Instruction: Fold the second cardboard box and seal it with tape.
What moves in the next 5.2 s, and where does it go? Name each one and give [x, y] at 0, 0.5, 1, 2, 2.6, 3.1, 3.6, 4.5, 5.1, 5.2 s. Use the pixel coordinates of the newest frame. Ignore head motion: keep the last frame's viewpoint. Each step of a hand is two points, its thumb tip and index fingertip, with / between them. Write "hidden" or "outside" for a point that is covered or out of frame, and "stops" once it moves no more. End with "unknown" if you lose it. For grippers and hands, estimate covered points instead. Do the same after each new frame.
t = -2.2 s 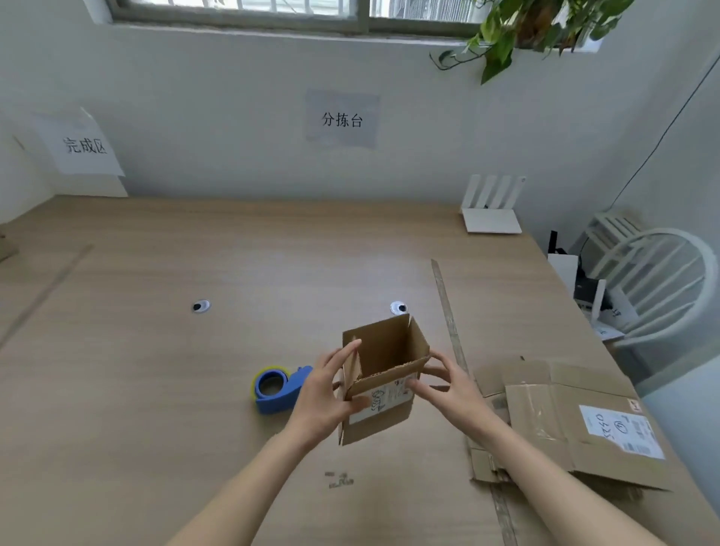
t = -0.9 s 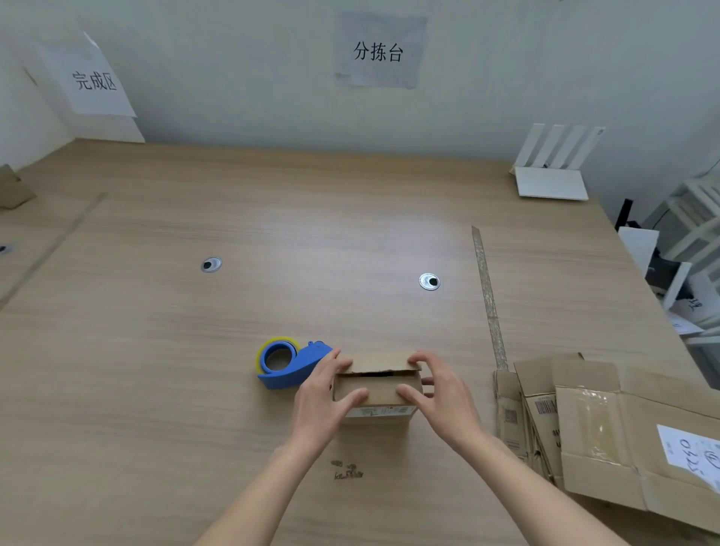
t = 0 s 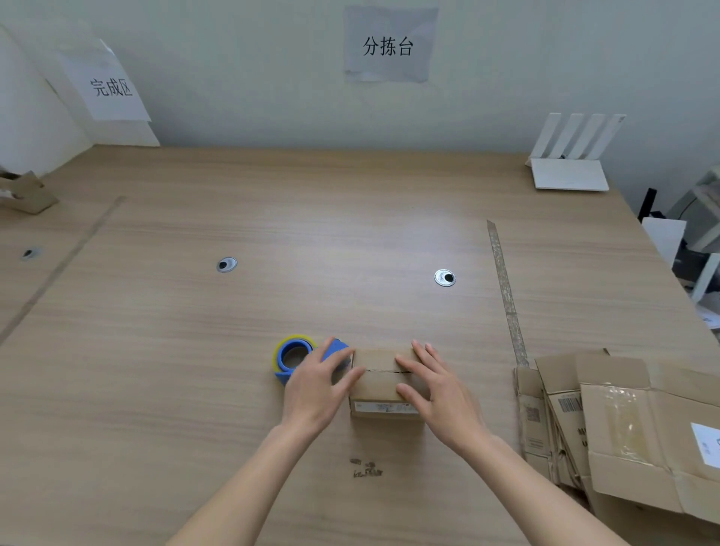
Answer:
small cardboard box: [384, 383] [383, 381] [390, 388] [407, 386] [415, 380] [415, 380] [411, 378] [392, 377] stops
blue tape dispenser: [306, 358] [314, 355] [348, 370] [363, 369] [369, 364] [373, 364] [371, 362] [291, 368] [311, 385] [300, 379]
left hand: [361, 366]/[353, 344] [329, 354]/[311, 339] [359, 363]/[349, 331] [382, 357]/[365, 327] [395, 354]/[374, 323] [395, 354]/[377, 322] [393, 352]/[380, 321] [320, 359]/[296, 353] [334, 379]/[316, 373] [316, 389]/[307, 356]
right hand: [398, 384]/[396, 354] [398, 383]/[394, 353] [405, 388]/[391, 360] [429, 359]/[430, 366] [465, 366]/[461, 372] [450, 374]/[450, 382] [410, 383]/[421, 320] [393, 421]/[409, 353] [394, 400]/[409, 345] [392, 401]/[408, 342]

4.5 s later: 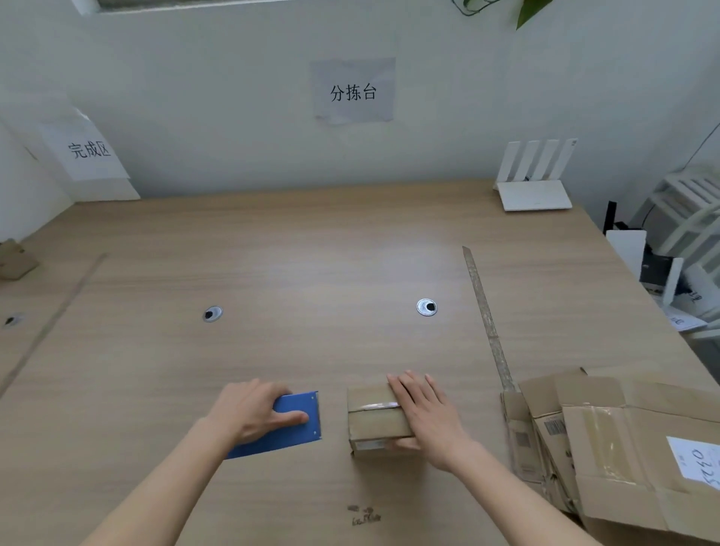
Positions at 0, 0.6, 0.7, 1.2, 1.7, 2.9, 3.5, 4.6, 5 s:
small cardboard box: [380, 419] [380, 418] [378, 420] [377, 421] [380, 418] [377, 434] stops
blue tape dispenser: [278, 424] [301, 436] [289, 430] [279, 447] [279, 447] [299, 426] [295, 350] [307, 346] [285, 426]
left hand: [306, 411]/[283, 405] [324, 425]/[305, 420] [307, 438]/[296, 404] [334, 421]/[319, 390] [352, 409]/[333, 395] [303, 431]/[300, 396] [312, 340]/[309, 298] [318, 328]/[320, 285] [313, 397]/[312, 371]
right hand: [384, 464]/[396, 391] [383, 443]/[394, 383] [381, 444]/[393, 380] [381, 444]/[392, 371] [384, 441]/[394, 377] [382, 429]/[396, 385] [357, 314]/[344, 284] [361, 315]/[362, 320] [417, 400]/[416, 406]

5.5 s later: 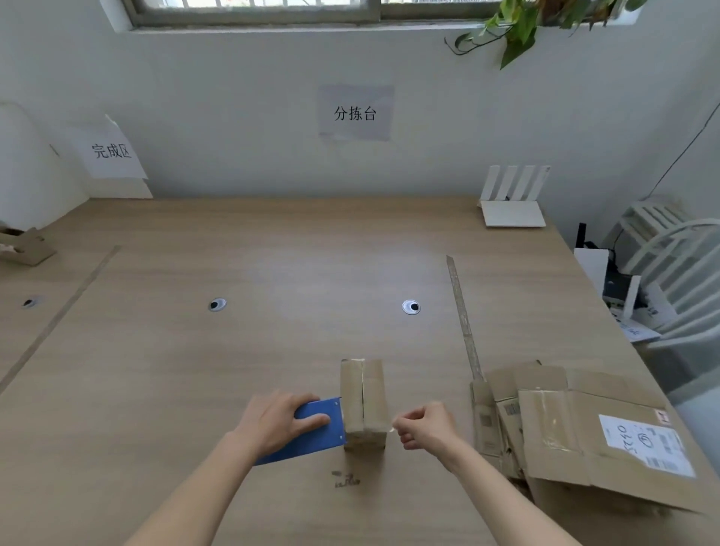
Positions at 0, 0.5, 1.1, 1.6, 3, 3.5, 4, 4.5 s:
small cardboard box: [363, 403] [363, 403] [363, 400] [355, 398] [374, 409] [384, 394] [374, 400] [374, 402]
blue tape dispenser: [304, 429] [294, 421] [306, 423] [286, 425] [284, 432] [277, 430] [277, 430] [294, 406]
left hand: [325, 411]/[319, 404] [314, 404]/[309, 392] [323, 407]/[319, 398] [304, 411]/[303, 397] [309, 440]/[301, 407] [375, 411]/[369, 373] [331, 427]/[312, 393] [317, 408]/[306, 386]
right hand: [397, 429]/[398, 434] [400, 426]/[399, 430] [383, 395]/[403, 375] [338, 418]/[381, 373] [419, 412]/[371, 381] [391, 404]/[392, 371] [376, 407]/[384, 375] [379, 387]/[382, 358]

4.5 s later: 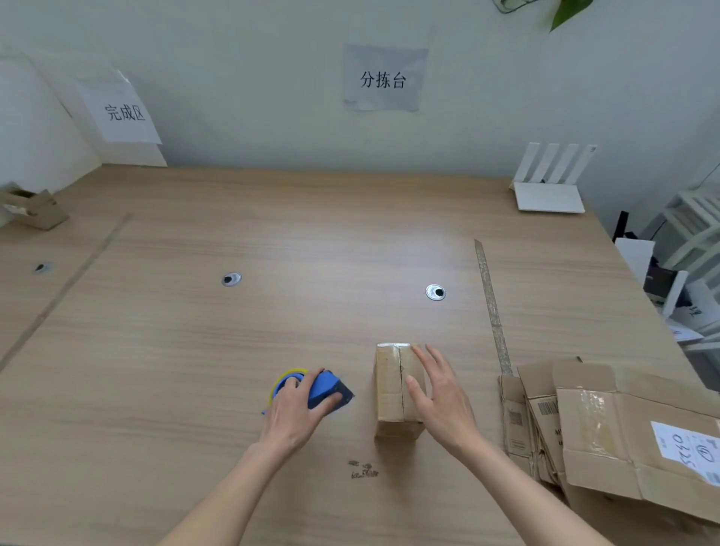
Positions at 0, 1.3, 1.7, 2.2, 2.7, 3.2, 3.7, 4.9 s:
small cardboard box: [398, 391] [399, 391] [399, 391] [399, 391] [395, 383] [392, 383] [392, 384] [304, 127]
blue tape dispenser: [313, 391] [314, 418] [322, 415] [342, 417] [340, 416] [328, 420] [315, 413] hidden
left hand: [337, 394]/[325, 369] [347, 396]/[333, 392] [351, 395]/[330, 404] [368, 400]/[340, 401] [369, 401]/[335, 403] [349, 411]/[322, 410] [341, 411]/[326, 393] [272, 111]/[232, 120]
right hand: [408, 375]/[412, 344] [458, 409]/[461, 416] [451, 409]/[452, 417] [422, 412]/[421, 416] [369, 405]/[417, 358] [372, 411]/[415, 358] [375, 421]/[414, 356] [343, 130]/[341, 116]

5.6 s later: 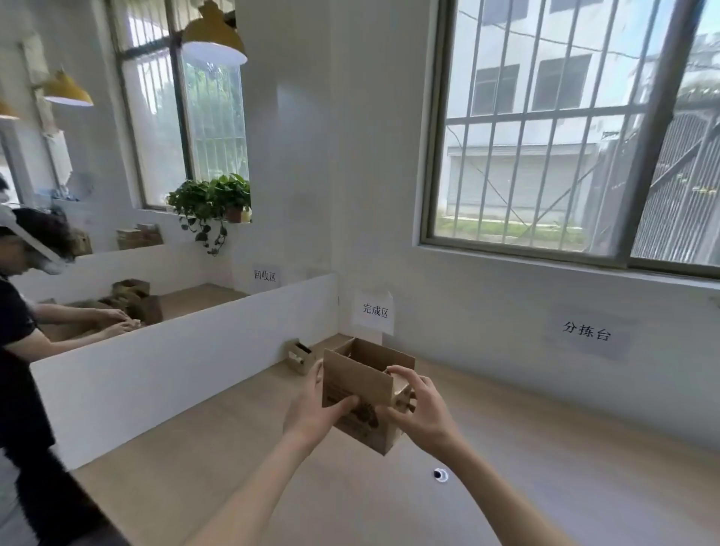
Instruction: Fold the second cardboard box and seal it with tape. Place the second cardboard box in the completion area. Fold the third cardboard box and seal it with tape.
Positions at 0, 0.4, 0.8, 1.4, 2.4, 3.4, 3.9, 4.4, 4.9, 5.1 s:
small cardboard box: [366, 394] [299, 369] [278, 349] [276, 350] [277, 347] hidden hidden hidden hidden hidden
left hand: [361, 398]/[330, 362] [279, 378]/[263, 351] [256, 354]/[248, 336] [263, 356]/[265, 342] [270, 352]/[275, 339] [461, 410]/[475, 367] outside outside outside outside
right hand: [378, 413]/[384, 373] [307, 384]/[312, 354] [283, 362]/[289, 338] [278, 367]/[285, 346] [286, 364]/[294, 348] [493, 434]/[541, 411] unknown

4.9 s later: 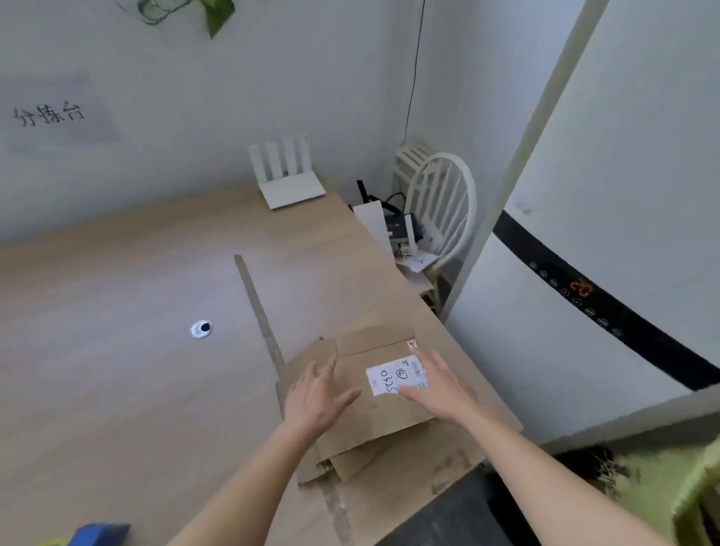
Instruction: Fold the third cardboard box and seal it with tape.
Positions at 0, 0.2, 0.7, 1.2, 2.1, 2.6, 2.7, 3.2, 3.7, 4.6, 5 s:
blue tape dispenser: [90, 536] [90, 536] [90, 536] [90, 536] [90, 536] [90, 536] [90, 536] [90, 536] [90, 536] [90, 536] outside
cardboard box with handwritten white label: [369, 388] [368, 383] [352, 366] [191, 454] outside outside outside [165, 539] [173, 536] outside outside
left hand: [358, 387]/[333, 354] [363, 383]/[324, 359] [342, 363]/[288, 324] [150, 503]/[106, 423] outside outside outside outside/[116, 541] outside outside/[106, 536] outside/[63, 535]
right hand: [395, 386]/[411, 343] [390, 377]/[410, 334] [354, 359]/[384, 302] [213, 433]/[258, 367] outside/[190, 489] outside/[183, 475] outside/[182, 470] outside/[195, 483] [185, 532]/[204, 490] outside/[178, 486] outside/[175, 489]

